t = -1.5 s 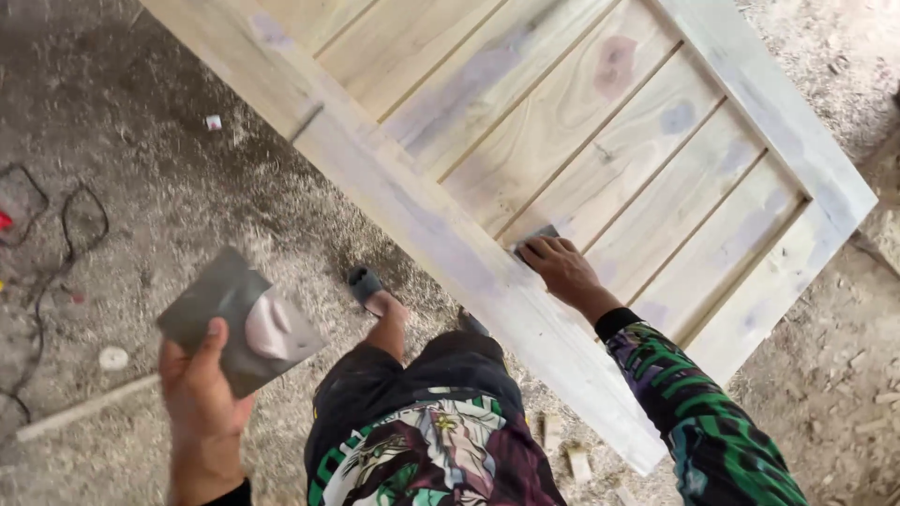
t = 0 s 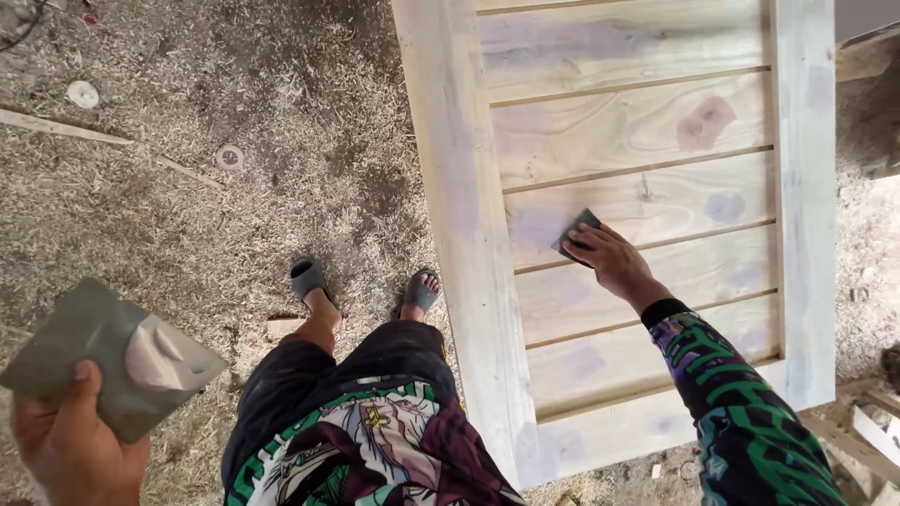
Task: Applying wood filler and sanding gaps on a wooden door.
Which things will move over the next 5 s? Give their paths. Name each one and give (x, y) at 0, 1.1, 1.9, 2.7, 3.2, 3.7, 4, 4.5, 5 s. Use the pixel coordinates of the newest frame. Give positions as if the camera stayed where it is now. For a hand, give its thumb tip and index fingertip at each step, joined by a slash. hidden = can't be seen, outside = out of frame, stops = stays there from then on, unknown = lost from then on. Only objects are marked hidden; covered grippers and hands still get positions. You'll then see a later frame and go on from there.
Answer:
large metal putty plate: (110, 361) (146, 11) outside outside outside outside outside outside outside
small dark putty scraper: (579, 236) (412, 178) outside outside hidden outside outside outside outside
left hand: (87, 366)/(71, 345) outside outside outside outside outside unknown
right hand: (594, 256)/(564, 244) (408, 183)/(423, 165) outside outside unknown

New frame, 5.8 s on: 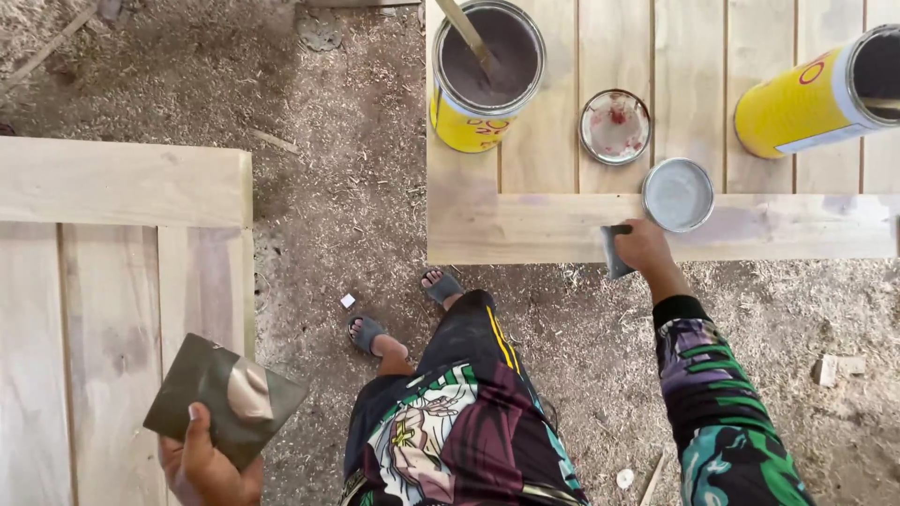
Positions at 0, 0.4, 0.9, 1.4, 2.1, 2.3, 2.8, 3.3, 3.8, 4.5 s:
large metal putty plate: (225, 399) (235, 398) (274, 361) (275, 378) (297, 371) (279, 388) outside outside outside outside
small dark putty scraper: (616, 250) (610, 208) (619, 206) (548, 232) (396, 289) (306, 321) outside outside outside outside
left hand: (194, 409)/(187, 384) (210, 398)/(203, 369) (251, 374)/(243, 352) (254, 383)/(245, 360) (268, 380)/(260, 360) (253, 410)/(250, 392) outside outside outside outside
right hand: (623, 236)/(619, 227) (613, 217)/(600, 200) (621, 227)/(608, 210) (598, 208)/(599, 206) (434, 293)/(394, 285) (339, 328)/(292, 322) outside outside outside (114, 487)/outside

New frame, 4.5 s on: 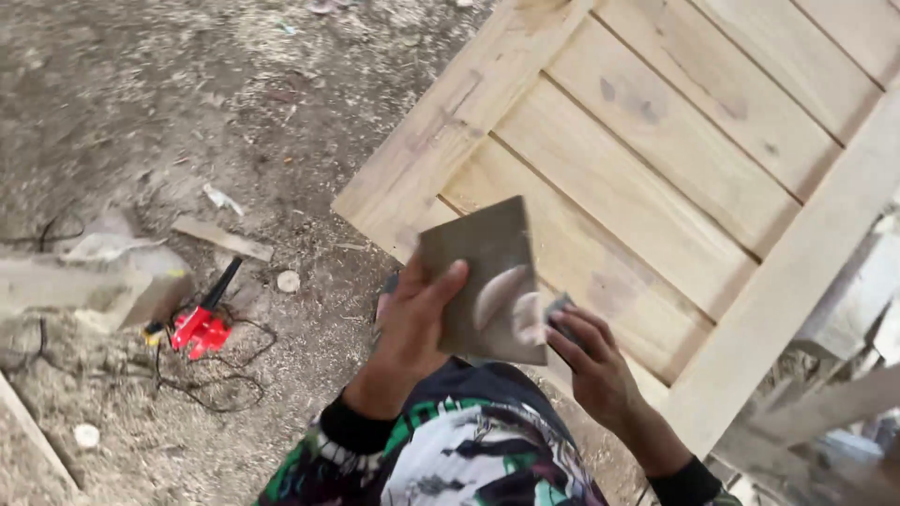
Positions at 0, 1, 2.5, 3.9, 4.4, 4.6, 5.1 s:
large metal putty plate: (482, 281) (450, 391) (254, 490) (223, 100) (337, 16) (389, 20) (413, 88)
small dark putty scraper: (558, 315) (521, 399) (396, 235) (439, 184) (386, 237) (389, 252) (372, 249)
left hand: (455, 262)/(459, 235) (438, 392)/(432, 370) outside/(224, 500) (185, 84)/(184, 62) outside outside (420, 68)/(449, 65)
right hand: (571, 337)/(553, 322) (541, 424)/(505, 421) (415, 232)/(386, 233) (430, 204)/(431, 196) (339, 243)/(365, 229) (344, 256)/(384, 249) (373, 254)/(380, 252)

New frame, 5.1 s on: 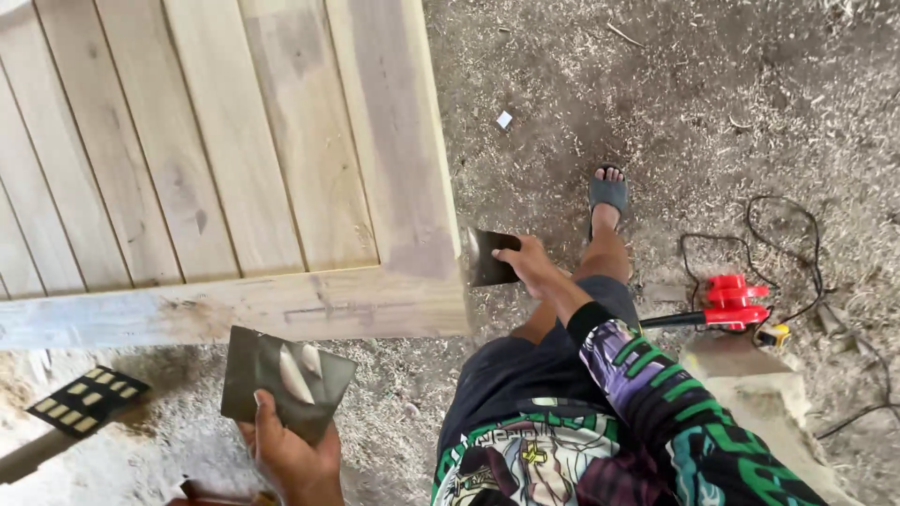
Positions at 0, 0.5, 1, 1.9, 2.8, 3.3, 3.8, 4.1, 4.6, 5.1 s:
large metal putty plate: (285, 381) (287, 392) (312, 368) (359, 14) (332, 167) (325, 204) outside outside outside (202, 167)
small dark putty scraper: (491, 257) (482, 257) (468, 264) outside outside outside outside outside outside outside
left hand: (257, 396)/(245, 373) (262, 404)/(247, 381) (291, 378)/(277, 357) (337, 8)/outside unknown
right hand: (493, 253)/(488, 248) (480, 250)/(474, 245) (468, 270)/(468, 256) outside outside outside outside outside outside outside

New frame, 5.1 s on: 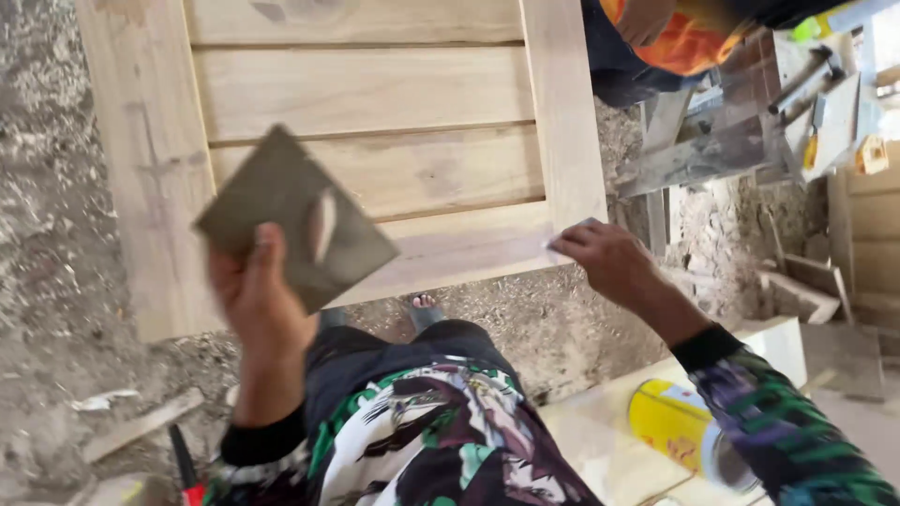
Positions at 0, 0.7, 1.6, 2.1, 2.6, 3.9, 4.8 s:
large metal putty plate: (292, 219) (304, 291) (361, 271) (495, 274) (318, 295) hidden (28, 256)
small dark putty scraper: (568, 238) (557, 209) (582, 248) (548, 281) (549, 255) (472, 216) (387, 260)
left hand: (274, 231)/(259, 202) (287, 299)/(261, 279) (345, 270)/(332, 247) (487, 270)/(489, 244) (299, 296)/(282, 272) unknown
right hand: (577, 255)/(551, 247) (557, 219)/(546, 206) (596, 259)/(576, 242) (556, 330)/(526, 312) (564, 260)/(547, 252) (468, 238)/(473, 231) (387, 272)/(389, 258)

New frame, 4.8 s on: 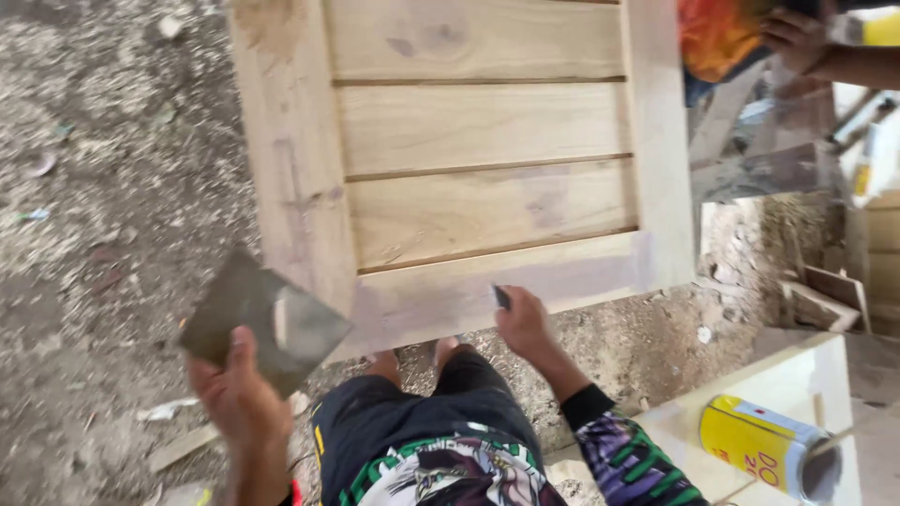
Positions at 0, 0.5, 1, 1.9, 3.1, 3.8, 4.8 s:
large metal putty plate: (264, 322) (275, 336) (164, 296) (240, 367) outside outside (437, 407)
small dark putty scraper: (501, 297) (617, 265) (445, 294) (250, 404) (379, 321) (393, 351) (550, 343)
left hand: (242, 329)/(224, 315) (252, 347)/(237, 330) (139, 302)/(138, 288) (221, 358)/(248, 331) outside outside (411, 426)/(399, 400)
right hand: (503, 309)/(501, 294) (609, 277)/(612, 265) (440, 308)/(447, 299) (247, 473)/(213, 440) (411, 308)/(383, 323) (417, 351)/(390, 366) (561, 356)/(547, 338)

